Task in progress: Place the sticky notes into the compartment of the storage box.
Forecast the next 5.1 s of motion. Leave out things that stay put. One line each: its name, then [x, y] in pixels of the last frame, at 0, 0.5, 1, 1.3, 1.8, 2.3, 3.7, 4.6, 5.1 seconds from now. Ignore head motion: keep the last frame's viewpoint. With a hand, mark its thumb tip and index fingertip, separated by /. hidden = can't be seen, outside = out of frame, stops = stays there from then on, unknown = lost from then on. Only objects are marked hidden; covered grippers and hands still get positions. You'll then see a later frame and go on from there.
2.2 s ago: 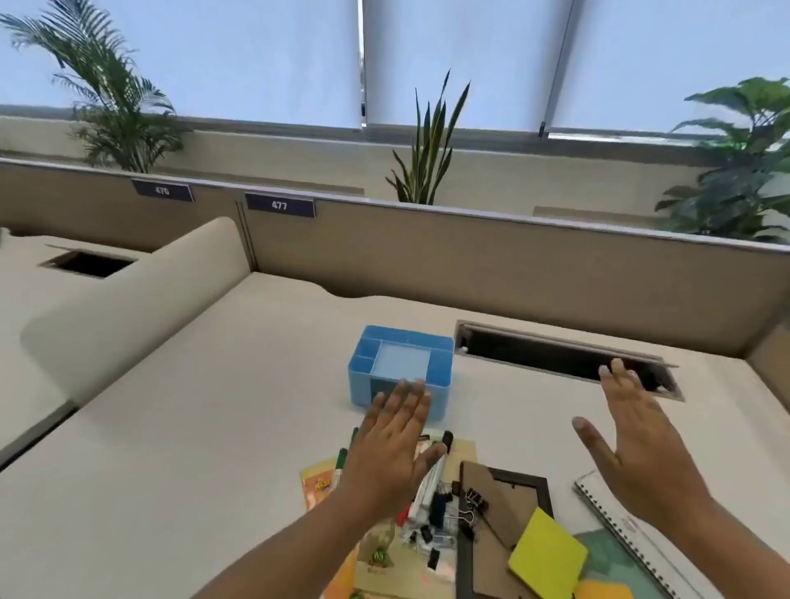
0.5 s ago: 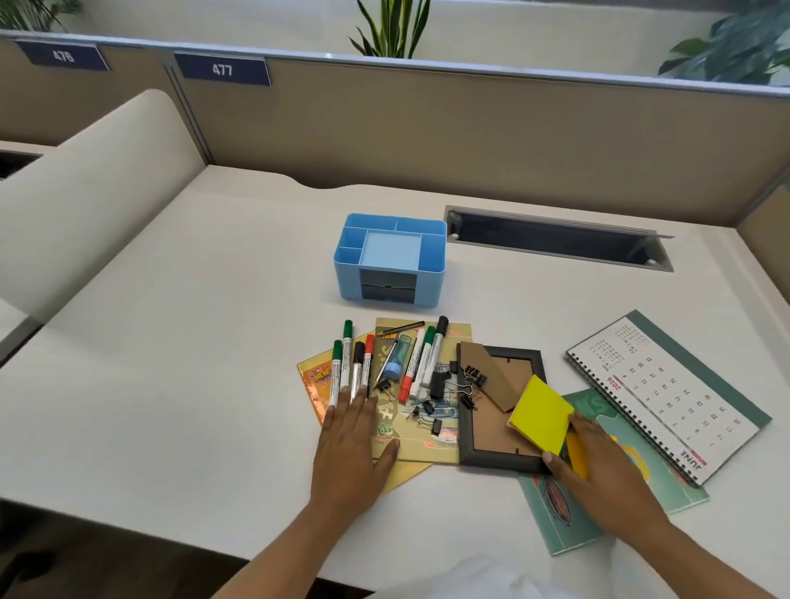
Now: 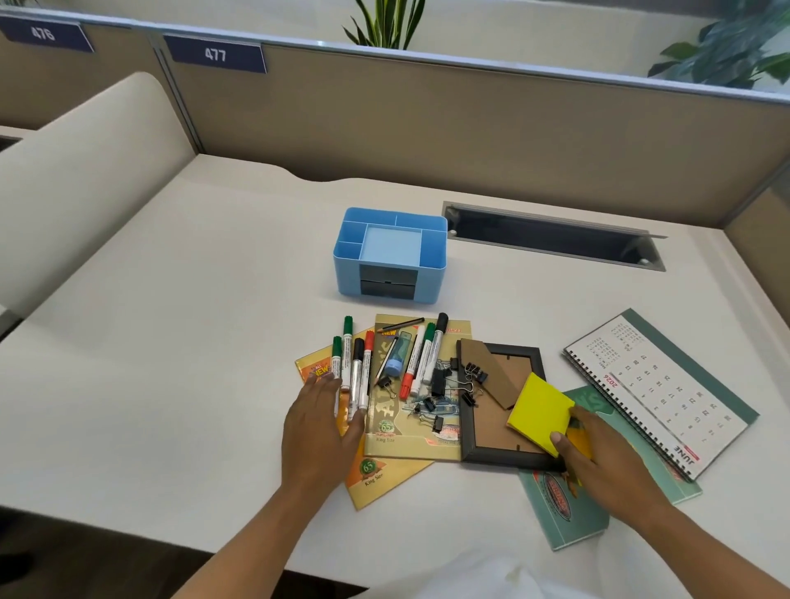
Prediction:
yellow multicolor sticky note pad: [541, 414] [540, 413] [557, 381] [489, 408] [494, 414] [513, 390] [371, 206] [366, 210] [366, 220]
orange sticky note pad: [578, 443] [578, 443] [578, 443] [578, 443] [587, 449] [597, 454] [521, 281] [430, 200] [417, 226]
left hand: [359, 410]/[337, 379] [382, 423]/[364, 387] [394, 414]/[389, 375] [461, 415]/[455, 359] [477, 394]/[482, 393] [473, 365]/[481, 356] [338, 205]/[345, 197] [343, 196]/[358, 188] [347, 212]/[353, 205]
right hand: [553, 428]/[567, 411] [529, 438]/[555, 400] [583, 390]/[582, 383] [517, 406]/[515, 399] [523, 433]/[530, 400] [586, 442]/[610, 420] [548, 271]/[544, 272] [452, 192]/[450, 190] [443, 219]/[442, 214]

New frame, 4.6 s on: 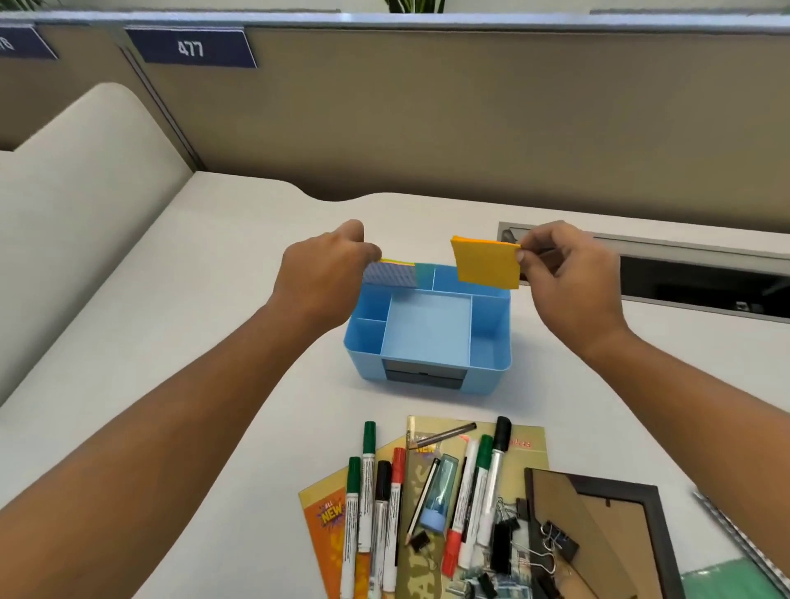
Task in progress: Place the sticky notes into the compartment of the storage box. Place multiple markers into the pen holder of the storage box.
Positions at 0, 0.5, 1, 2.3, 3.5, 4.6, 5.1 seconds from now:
orange sticky note pad: [486, 262] [466, 292] hidden hidden hidden hidden hidden
green-capped white marker: [351, 527] [351, 527] [351, 527] [351, 527] [336, 541] [335, 543] outside
left hand: [356, 260]/[378, 243] [363, 278]/[373, 263] [376, 468]/[368, 437] [359, 584]/[326, 522] [344, 554]/[337, 559] [343, 552]/[331, 558] outside
right hand: [522, 250]/[519, 248] [506, 282]/[503, 274] [621, 485]/[619, 463] outside outside [607, 598]/[631, 554] outside/[423, 592]

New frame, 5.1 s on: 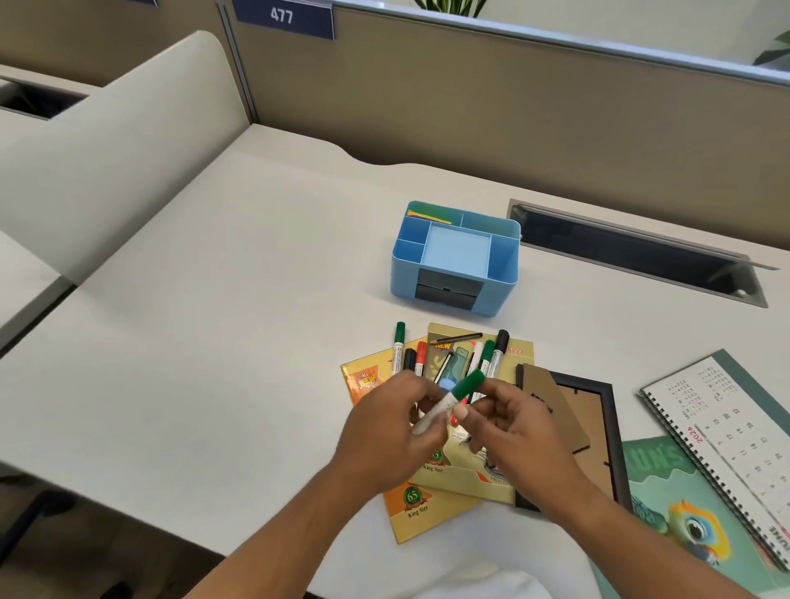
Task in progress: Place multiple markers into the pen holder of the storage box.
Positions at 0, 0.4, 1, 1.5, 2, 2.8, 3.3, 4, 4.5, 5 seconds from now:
green-capped white marker: [448, 403] [485, 395] [498, 393] [539, 334] [539, 269] [511, 272] stops
green-capped white marker: [397, 348] [394, 357] [389, 369] [406, 259] [511, 244] [498, 270] stops
black-capped white marker: [409, 361] [409, 361] [409, 361] [409, 361] [409, 361] [409, 361] [409, 361] [400, 391] [384, 412] [356, 399]
red-capped white marker: [420, 358] [420, 358] [420, 358] [420, 358] [420, 358] [420, 358] [420, 358] [420, 358] [420, 358] [411, 393]
left hand: [449, 413]/[444, 399] [441, 325]/[431, 325] [402, 331]/[390, 332] [406, 259]/[401, 245] [509, 246]/[512, 228] [495, 272]/[499, 245] [440, 344]/[437, 332] [396, 419]/[387, 413] [388, 449]/[376, 444] [367, 427]/[370, 408]
right hand: [456, 408]/[455, 386] [496, 404]/[502, 394] [509, 409]/[518, 398] [556, 330]/[553, 323] [544, 270]/[544, 255] [511, 279]/[511, 261] [528, 357]/[525, 352] [478, 401]/[475, 402] [429, 387]/[424, 384] [405, 355]/[421, 342]

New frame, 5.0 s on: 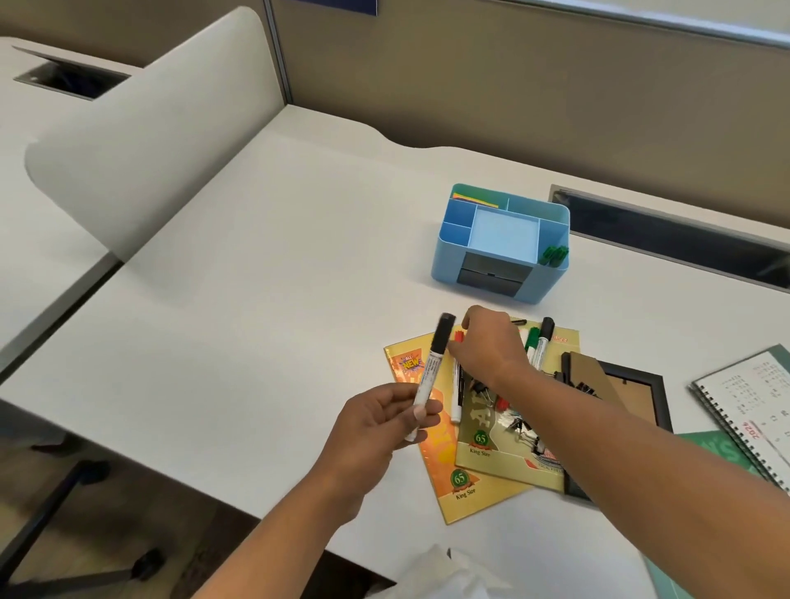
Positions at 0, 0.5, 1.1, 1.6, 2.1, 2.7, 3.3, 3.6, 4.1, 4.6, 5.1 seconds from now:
black-capped white marker: [430, 375] [404, 353] [493, 319] [546, 220] [565, 205] [556, 228] [548, 247] stops
red-capped white marker: [457, 377] [452, 330] [562, 325] [653, 254] [613, 237] [577, 255] [569, 260] stops
red-capped white marker: [502, 403] [502, 403] [502, 403] [502, 403] [502, 403] [502, 403] [502, 403] [502, 403] [502, 403] [505, 369] [514, 368]
left hand: [425, 407]/[425, 388] [425, 382]/[431, 369] [518, 317]/[525, 326] [547, 207]/[560, 216] [572, 185]/[573, 208] [573, 226]/[561, 242] [545, 225]/[548, 249] [521, 319]/[516, 337] [513, 398]/[496, 391] [517, 399]/[496, 396] [506, 385]/[494, 380]
right hand: [450, 339]/[465, 327] [447, 310]/[455, 298] [576, 320]/[578, 312] [672, 248]/[679, 235] [622, 228]/[627, 219] [576, 252]/[577, 240] [585, 272]/[587, 260] [572, 334]/[573, 326] [555, 386]/[558, 378] [548, 365]/[553, 373] [547, 350]/[558, 361]

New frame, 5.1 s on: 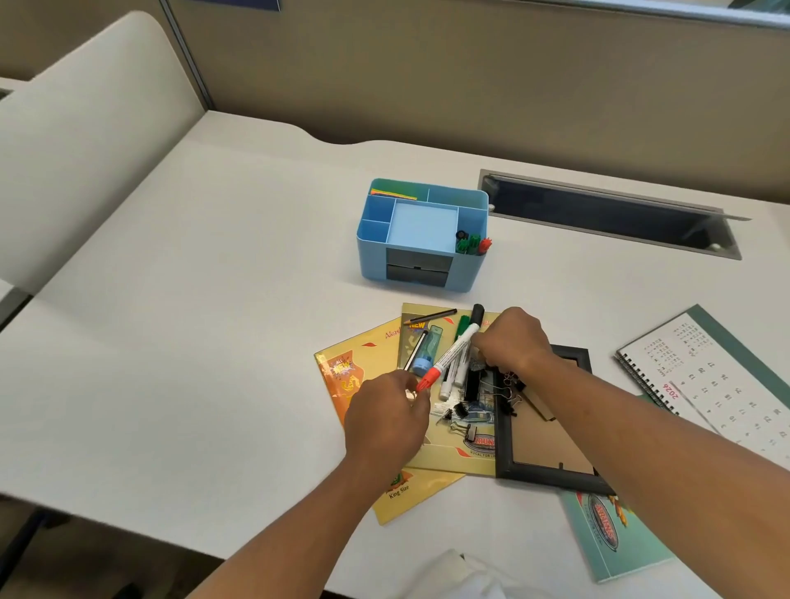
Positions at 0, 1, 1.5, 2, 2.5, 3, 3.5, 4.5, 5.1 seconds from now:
red-capped white marker: [447, 358] [393, 369] [398, 350] [431, 269] [479, 164] [483, 200] [484, 204] [460, 191] [460, 191]
thick black-capped white marker: [469, 345] [470, 346] [494, 323] [541, 254] [529, 204] [497, 226] [484, 234] stops
left hand: [427, 379]/[419, 375] [373, 398]/[369, 404] [378, 382]/[374, 390] [406, 267]/[406, 266] [472, 165]/[466, 154] [473, 207]/[476, 199] [470, 222]/[474, 216] [458, 383]/[452, 368] [459, 385]/[462, 374]
right hand: [474, 337]/[485, 347] [460, 338]/[477, 335] [485, 315]/[497, 322] [542, 243]/[543, 243] [522, 199]/[529, 188] [485, 223]/[491, 216] [484, 236]/[483, 223] [484, 318]/[481, 309] [469, 322]/[468, 316]

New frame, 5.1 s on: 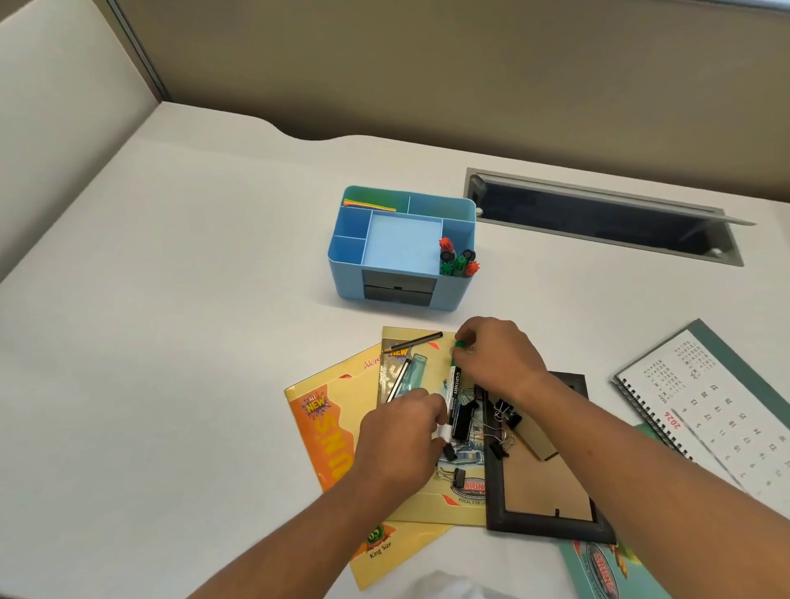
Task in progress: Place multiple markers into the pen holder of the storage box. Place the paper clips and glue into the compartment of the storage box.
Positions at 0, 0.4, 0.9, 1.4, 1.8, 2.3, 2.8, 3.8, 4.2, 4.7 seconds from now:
green-capped white marker: [453, 389] [453, 391] [472, 332] [495, 244] [477, 249] [446, 242] [446, 242] hidden hidden hidden
left hand: [445, 427]/[448, 413] [443, 427]/[446, 417] [353, 377]/[343, 360] [344, 377]/[314, 346] [345, 376]/[314, 347] [344, 377]/[314, 347] [344, 376]/[314, 347] [340, 378]/[320, 354] [332, 398]/[315, 380] [359, 465]/[360, 430]
right hand: [456, 350]/[455, 341] [448, 334]/[458, 337] [492, 278]/[507, 287] [519, 240]/[535, 235] [493, 240]/[506, 232] [480, 248]/[479, 236] [412, 265]/[436, 197] [593, 373]/[622, 343] [668, 489]/[674, 453] [659, 494]/[672, 463]

